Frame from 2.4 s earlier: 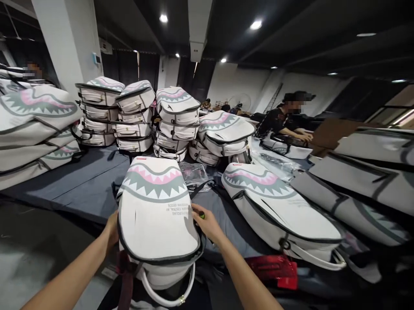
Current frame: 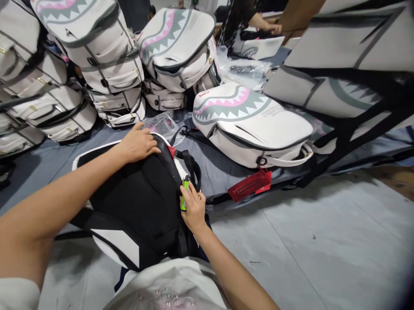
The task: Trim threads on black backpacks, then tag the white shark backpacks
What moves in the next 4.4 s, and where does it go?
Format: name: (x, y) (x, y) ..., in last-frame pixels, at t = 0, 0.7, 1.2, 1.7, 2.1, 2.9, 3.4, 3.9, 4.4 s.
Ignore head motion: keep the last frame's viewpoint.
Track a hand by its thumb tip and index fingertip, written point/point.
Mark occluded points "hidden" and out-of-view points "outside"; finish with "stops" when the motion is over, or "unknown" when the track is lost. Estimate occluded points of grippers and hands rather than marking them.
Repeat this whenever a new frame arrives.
white shark backpack with black back panel: (136, 196) (130, 196) (128, 191) (128, 188) (127, 187) (127, 185) stops
green pen-shaped tool: (184, 195) (199, 177) (194, 181) (193, 175) (192, 174) (193, 176) stops
left hand: (165, 160)/(154, 157) (174, 188)/(170, 177) (172, 185)/(168, 180) stops
right hand: (184, 202)/(179, 188) (181, 174)/(181, 181) (178, 177)/(177, 181) stops

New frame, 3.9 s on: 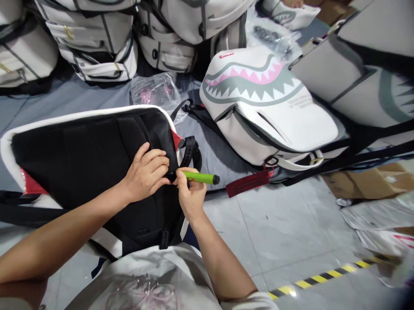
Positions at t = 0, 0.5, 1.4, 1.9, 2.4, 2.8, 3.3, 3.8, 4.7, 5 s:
white shark backpack with black back panel: (103, 172) (106, 174) (102, 187) outside (164, 253) (165, 245) (152, 233) (156, 220) (151, 213) (152, 214)
green pen-shaped tool: (199, 177) (199, 175) (212, 183) (272, 288) (241, 240) (228, 221) (184, 234) (185, 172) (180, 169) (182, 170)
left hand: (171, 179)/(168, 173) (173, 179)/(167, 173) (164, 181)/(161, 179) (168, 309)/(138, 300) (170, 210)/(174, 205) (163, 191)/(173, 185) (162, 174)/(171, 140) (159, 174)/(171, 132) (159, 167)/(171, 130) (163, 170)/(175, 128)
right hand: (180, 170)/(178, 174) (181, 168)/(178, 173) (187, 176)/(183, 177) (219, 268)/(206, 262) unknown

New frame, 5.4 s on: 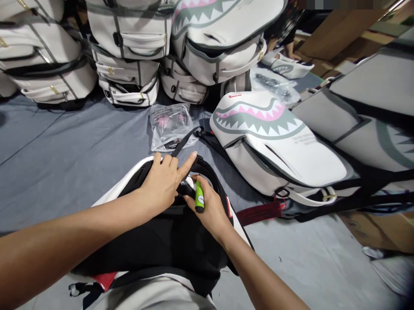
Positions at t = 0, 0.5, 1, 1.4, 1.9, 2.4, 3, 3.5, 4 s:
white shark backpack with black back panel: (165, 237) (167, 235) (167, 234) (168, 236) (159, 236) stops
green pen-shaped tool: (199, 195) (198, 194) (183, 188) (213, 218) (186, 201) (181, 204) stops
left hand: (177, 189)/(193, 152) (166, 185)/(183, 150) (161, 191)/(183, 152) (161, 183)/(173, 153) (159, 178)/(170, 154) stops
right hand: (187, 196)/(189, 178) (188, 194)/(189, 176) (176, 187)/(185, 178) (196, 200)/(196, 193) (176, 200)/(174, 194) (175, 203)/(168, 196) stops

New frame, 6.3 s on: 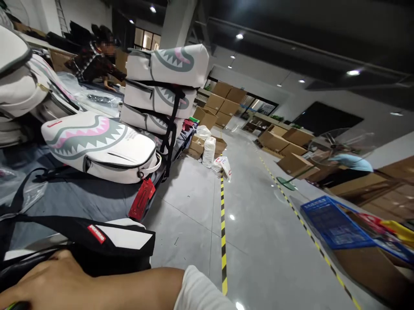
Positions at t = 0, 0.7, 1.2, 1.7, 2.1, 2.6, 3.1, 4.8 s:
green pen-shaped tool: hidden hidden (17, 303) outside outside outside outside outside

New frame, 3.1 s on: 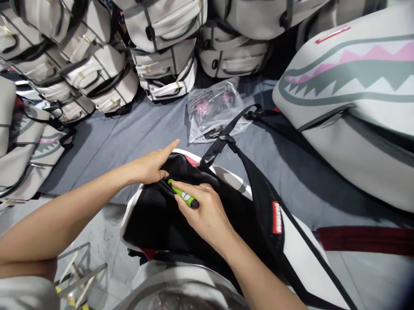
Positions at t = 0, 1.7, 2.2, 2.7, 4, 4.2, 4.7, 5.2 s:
white shark backpack with black back panel: (204, 226) (181, 205) hidden hidden (205, 222) (205, 222) (206, 220) (204, 218)

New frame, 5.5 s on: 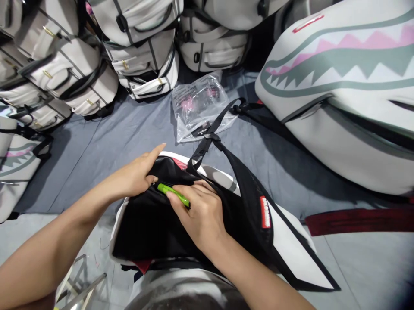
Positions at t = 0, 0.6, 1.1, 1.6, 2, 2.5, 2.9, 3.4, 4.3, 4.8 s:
white shark backpack with black back panel: (197, 226) (197, 226) (197, 227) (192, 232) (188, 231) (180, 223) (174, 218) (169, 219) (179, 225) (180, 242)
green pen-shaped tool: (173, 195) (173, 195) (177, 194) (172, 194) (383, 148) (280, 128) (207, 132) (207, 135) (246, 116) (193, 195)
small black tag: hidden hidden hidden hidden hidden hidden hidden (200, 134) (226, 121) (170, 191)
left hand: (156, 177)/(164, 144) (156, 177)/(164, 145) (156, 177)/(164, 145) (156, 177)/(163, 145) (154, 177)/(164, 146) (154, 178)/(165, 147) (154, 179)/(165, 148) (153, 179)/(165, 147) (157, 181)/(164, 146) (157, 178)/(149, 147)
right hand: (169, 190)/(170, 195) (170, 190)/(171, 194) (171, 189)/(171, 191) (169, 191)/(168, 191) (376, 160)/(327, 150) (285, 124)/(275, 121) (205, 135)/(207, 138) (208, 136)/(201, 130) (232, 116)/(231, 119) (183, 195)/(172, 193)

